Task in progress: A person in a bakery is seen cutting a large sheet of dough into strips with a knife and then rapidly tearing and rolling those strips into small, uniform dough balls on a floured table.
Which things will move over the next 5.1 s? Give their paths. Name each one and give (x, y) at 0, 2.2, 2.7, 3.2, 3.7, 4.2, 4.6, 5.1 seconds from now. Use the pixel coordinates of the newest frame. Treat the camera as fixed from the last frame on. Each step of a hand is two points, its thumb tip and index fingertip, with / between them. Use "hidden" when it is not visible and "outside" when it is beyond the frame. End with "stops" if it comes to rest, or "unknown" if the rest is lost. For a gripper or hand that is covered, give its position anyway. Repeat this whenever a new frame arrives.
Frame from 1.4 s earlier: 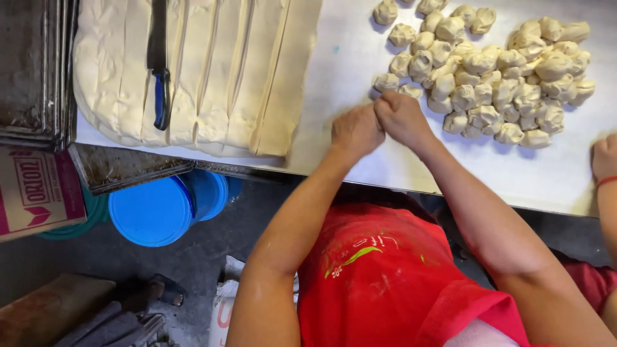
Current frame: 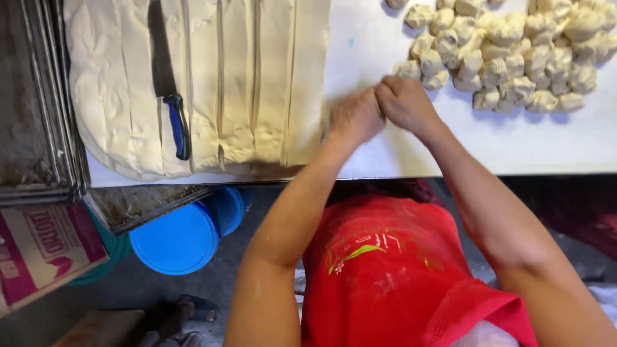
long dough strip: (308, 82) hidden (263, 134) (417, 185) (439, 141) (466, 138) (447, 129) (409, 111)
right hand: (379, 85)/(380, 96) (297, 9)/outside (261, 127)/(266, 92) (363, 202)/(365, 194) (461, 151)/(470, 126) (394, 90)/(395, 74) (375, 122)/(388, 101) (487, 153)/(510, 124)

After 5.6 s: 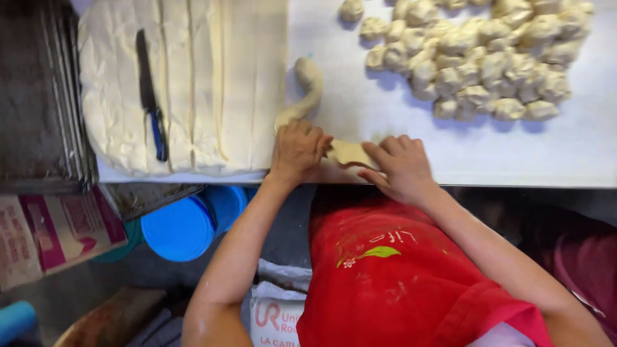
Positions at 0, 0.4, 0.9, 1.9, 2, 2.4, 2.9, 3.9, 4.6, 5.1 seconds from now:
long dough strip: (307, 120) (280, 126) (281, 127) (292, 147) (293, 146) (286, 140) (286, 136) (282, 126) (280, 115) (279, 119)
left hand: (337, 140)/(323, 138) (341, 128)/(338, 111) (328, 149)/(320, 130) (377, 154)/(371, 133) (374, 154)/(369, 136) (367, 150)/(362, 136) (376, 148)/(365, 113) (340, 149)/(336, 130) (343, 140)/(329, 113) (333, 151)/(324, 143)
right hand: (365, 173)/(369, 145) (339, 139)/(342, 113) (342, 145)/(351, 126) (395, 147)/(396, 129) (396, 142)/(397, 127) (368, 126)/(371, 137) (361, 181)/(365, 171) (376, 112)/(381, 96) (324, 166)/(340, 162) (320, 125)/(328, 136)

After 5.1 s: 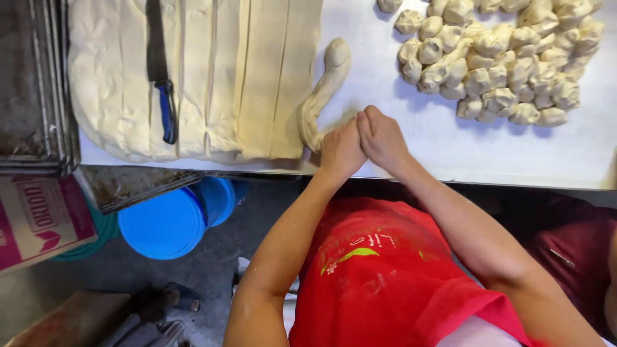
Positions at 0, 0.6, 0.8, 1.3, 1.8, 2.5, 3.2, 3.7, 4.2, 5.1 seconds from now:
long dough strip: (314, 106) (339, 97) (335, 98) (345, 113) (343, 105) (343, 93) (340, 98) (339, 93) (350, 109) (345, 137)
left hand: (370, 143)/(359, 134) (340, 115)/(325, 86) (330, 111)/(320, 105) (410, 134)/(413, 116) (419, 134)/(415, 124) (387, 138)/(388, 116) (376, 130)/(378, 116) (401, 108)/(386, 114) (352, 66)/(341, 55) (394, 144)/(394, 121)
right hand: (360, 115)/(364, 128) (369, 158)/(375, 126) (353, 152)/(353, 141) (428, 137)/(434, 118) (427, 103)/(427, 118) (390, 110)/(388, 119) (418, 95)/(412, 99) (404, 154)/(403, 166) (359, 132)/(366, 107) (403, 114)/(400, 121)

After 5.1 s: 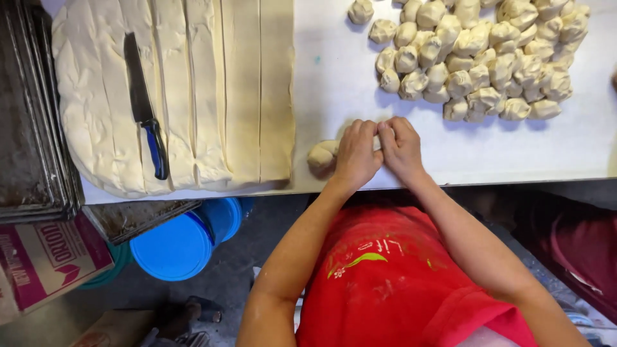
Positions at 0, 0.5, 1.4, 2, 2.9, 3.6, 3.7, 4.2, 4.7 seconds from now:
long dough strip: (330, 152) (326, 146) (322, 148) (332, 143) (331, 138) hidden hidden hidden hidden
left hand: (381, 154)/(377, 132) (392, 109)/(380, 110) (375, 124)/(367, 126) (352, 151)/(344, 126) (341, 143)/(337, 124) (362, 109)/(341, 87) (368, 153)/(352, 112) (345, 156)/(340, 132) (368, 114)/(360, 112)
right hand: (385, 124)/(384, 131) (394, 171)/(388, 176) (380, 157)/(381, 165) (349, 120)/(354, 132) (342, 115)/(344, 121) (371, 150)/(377, 140) (388, 118)/(390, 78) (354, 121)/(350, 130) (371, 100)/(370, 110)

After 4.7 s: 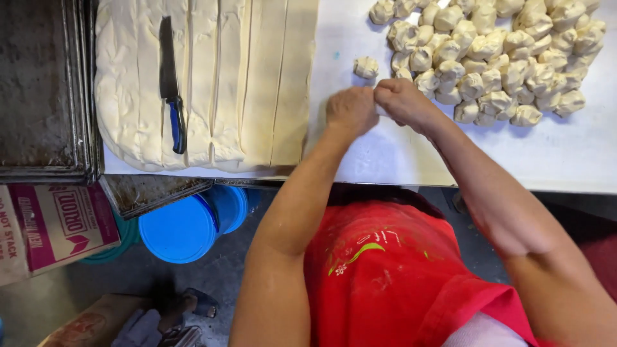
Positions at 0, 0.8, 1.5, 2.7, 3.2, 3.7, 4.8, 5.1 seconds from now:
long dough strip: (296, 82) (296, 82) (296, 82) hidden (271, 71) (291, 132) (385, 145) (386, 139)
left hand: (376, 109)/(369, 108) (340, 141)/(343, 135) (338, 137)/(340, 138) (283, 160)/(285, 153) (285, 71)/(253, 12) (309, 181)/(328, 178) (328, 141)/(320, 115) (334, 76)/(329, 53)
right hand: (380, 95)/(379, 105) (349, 129)/(364, 136) (406, 22)/outside unknown

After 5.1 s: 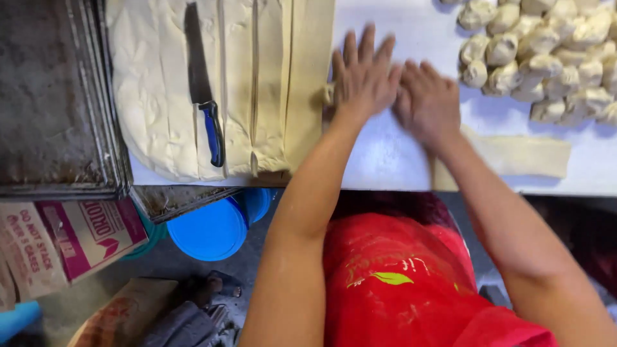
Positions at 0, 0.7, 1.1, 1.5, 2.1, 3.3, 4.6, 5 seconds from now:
long dough strip: (461, 145) (423, 125) (436, 120) (384, 136) (322, 115) (318, 138) (309, 138) (312, 137)
left hand: (399, 68)/(393, 39) (378, 38)/(358, 49) (493, 162)/(487, 129) (403, 141)/(401, 127) (418, 83)/(412, 59) (382, 168)/(368, 150) (430, 167)/(428, 151) (452, 140)/(445, 139)
right hand: (399, 89)/(399, 68) (398, 138)/(414, 111) (510, 178)/(540, 138) (454, 181)/(458, 137) (412, 138)/(430, 109) (432, 162)/(434, 138) (441, 137)/(436, 141) (460, 120)/(457, 129)

